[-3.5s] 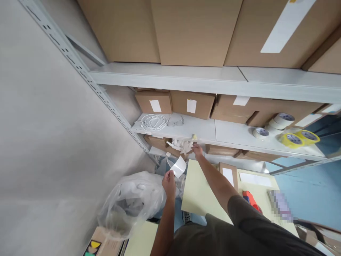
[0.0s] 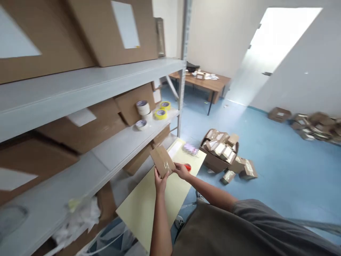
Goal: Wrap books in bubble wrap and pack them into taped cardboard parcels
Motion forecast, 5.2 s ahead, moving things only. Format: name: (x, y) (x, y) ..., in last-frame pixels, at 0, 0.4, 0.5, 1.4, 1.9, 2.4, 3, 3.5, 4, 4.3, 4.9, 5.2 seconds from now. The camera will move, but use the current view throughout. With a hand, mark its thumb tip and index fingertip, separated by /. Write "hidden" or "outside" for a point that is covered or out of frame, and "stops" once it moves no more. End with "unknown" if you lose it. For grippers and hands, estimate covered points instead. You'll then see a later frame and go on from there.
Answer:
small taped cardboard parcel: (163, 161) (211, 140) (215, 140) (213, 138) (216, 141) stops
orange and blue tape dispenser: (186, 168) (186, 168) (186, 168) (186, 168) (186, 168) (186, 168) (185, 168) (189, 171) (174, 157) (168, 165) (156, 173) (153, 160)
left hand: (171, 168)/(160, 162) (213, 149)/(205, 140) (216, 147)/(209, 139) (211, 143)/(210, 140) (213, 136)/(209, 134) (188, 145)/(184, 143) (179, 179)/(177, 178) (187, 191)/(185, 191) (167, 174)/(162, 172) (158, 171)/(159, 170) (134, 181)/(138, 178) (135, 176)/(133, 171)
right hand: (175, 167)/(173, 164) (215, 149)/(215, 146) (219, 148)/(218, 145) (221, 144)/(219, 143) (219, 140)/(218, 138) (195, 146)/(193, 143) (185, 169)/(185, 170) (187, 175)/(187, 173) (180, 161)/(179, 159) (175, 169)/(174, 167) (163, 175)/(165, 172) (161, 162)/(161, 161)

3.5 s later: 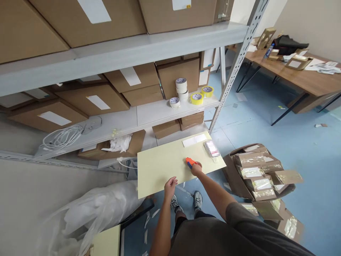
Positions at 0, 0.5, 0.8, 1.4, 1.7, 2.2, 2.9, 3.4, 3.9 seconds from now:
orange and blue tape dispenser: (192, 164) (178, 143) (161, 145) (148, 145) (154, 134) (160, 115) (157, 112) stops
left hand: (176, 177)/(176, 177) (162, 151)/(162, 147) (147, 144)/(151, 144) (131, 139)/(137, 139) (131, 136)/(135, 132) (130, 140)/(119, 134) (132, 168)/(128, 161) (122, 209)/(112, 204) outside
right hand: (188, 166)/(189, 165) (181, 150)/(182, 148) (166, 152)/(168, 150) (153, 150)/(157, 148) (159, 139)/(161, 139) (165, 119)/(161, 117) (144, 135)/(140, 128) (136, 182)/(132, 179) outside

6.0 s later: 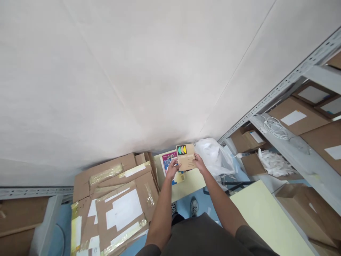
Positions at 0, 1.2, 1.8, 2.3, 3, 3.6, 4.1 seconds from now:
tan book with colorful semicircles: (186, 157) outside outside outside outside outside outside
left hand: (181, 163)/(180, 159) outside/(326, 233) outside outside outside outside (333, 235)/(329, 219)
right hand: (192, 160)/(191, 153) outside outside outside outside outside outside

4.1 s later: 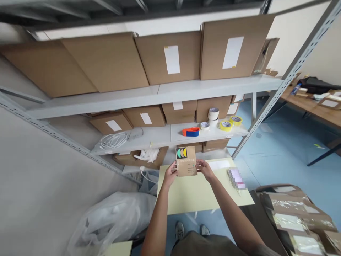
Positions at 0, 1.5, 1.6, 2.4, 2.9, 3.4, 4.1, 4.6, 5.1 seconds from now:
orange and blue tape dispenser: (191, 132) (191, 132) (191, 132) (190, 131) (189, 135) (195, 166) (222, 185) (227, 189) (227, 189)
tan book with colorful semicircles: (186, 161) (165, 175) stops
right hand: (195, 166)/(195, 162) (164, 177)/(166, 175) (164, 176)/(168, 173) (195, 137)/(194, 131) (191, 139)/(190, 136) (197, 170)/(196, 168) (223, 188)/(224, 186) (197, 187)/(195, 182) (137, 214)/(134, 206)

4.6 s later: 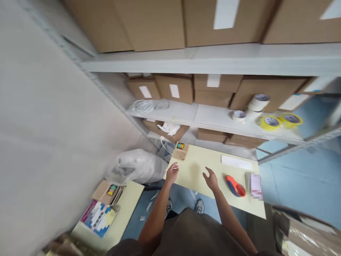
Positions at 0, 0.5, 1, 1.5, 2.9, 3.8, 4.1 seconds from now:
sheet of bubble wrap: hidden hidden hidden hidden (130, 160) (211, 176) (194, 168)
left hand: (179, 168)/(178, 163) (125, 180)/(123, 177) (117, 177)/(118, 173) (117, 179)/(118, 175) (121, 171)/(119, 166) (186, 176)/(185, 170) (173, 160)/(172, 157)
right hand: (204, 173)/(204, 167) (148, 170)/(147, 164) (136, 171)/(135, 167) (135, 172)/(134, 171) (129, 159)/(134, 156) (231, 184)/(237, 180) (221, 172)/(226, 167)

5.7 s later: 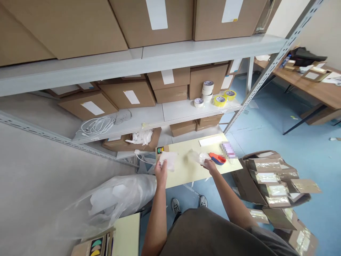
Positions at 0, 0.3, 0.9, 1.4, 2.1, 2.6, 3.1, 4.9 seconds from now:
orange and blue tape dispenser: (217, 159) (217, 159) (217, 159) (217, 159) (217, 159) (217, 159) (218, 155) (209, 159)
sheet of bubble wrap: (184, 159) (190, 157) (186, 161) (181, 168) (189, 161) (192, 163) stops
left hand: (166, 160)/(165, 159) (167, 156)/(167, 154) (164, 168)/(162, 170) (166, 168)/(165, 170) (174, 165)/(173, 165) (185, 169)/(184, 164) (190, 174)/(189, 167) (156, 163)/(157, 160)
right hand: (204, 161)/(205, 160) (212, 160)/(213, 160) (213, 151)/(213, 150) (197, 155)/(196, 155) (205, 155)/(207, 158) (203, 159)/(206, 159) (218, 159)/(219, 157) (165, 161)/(168, 155)

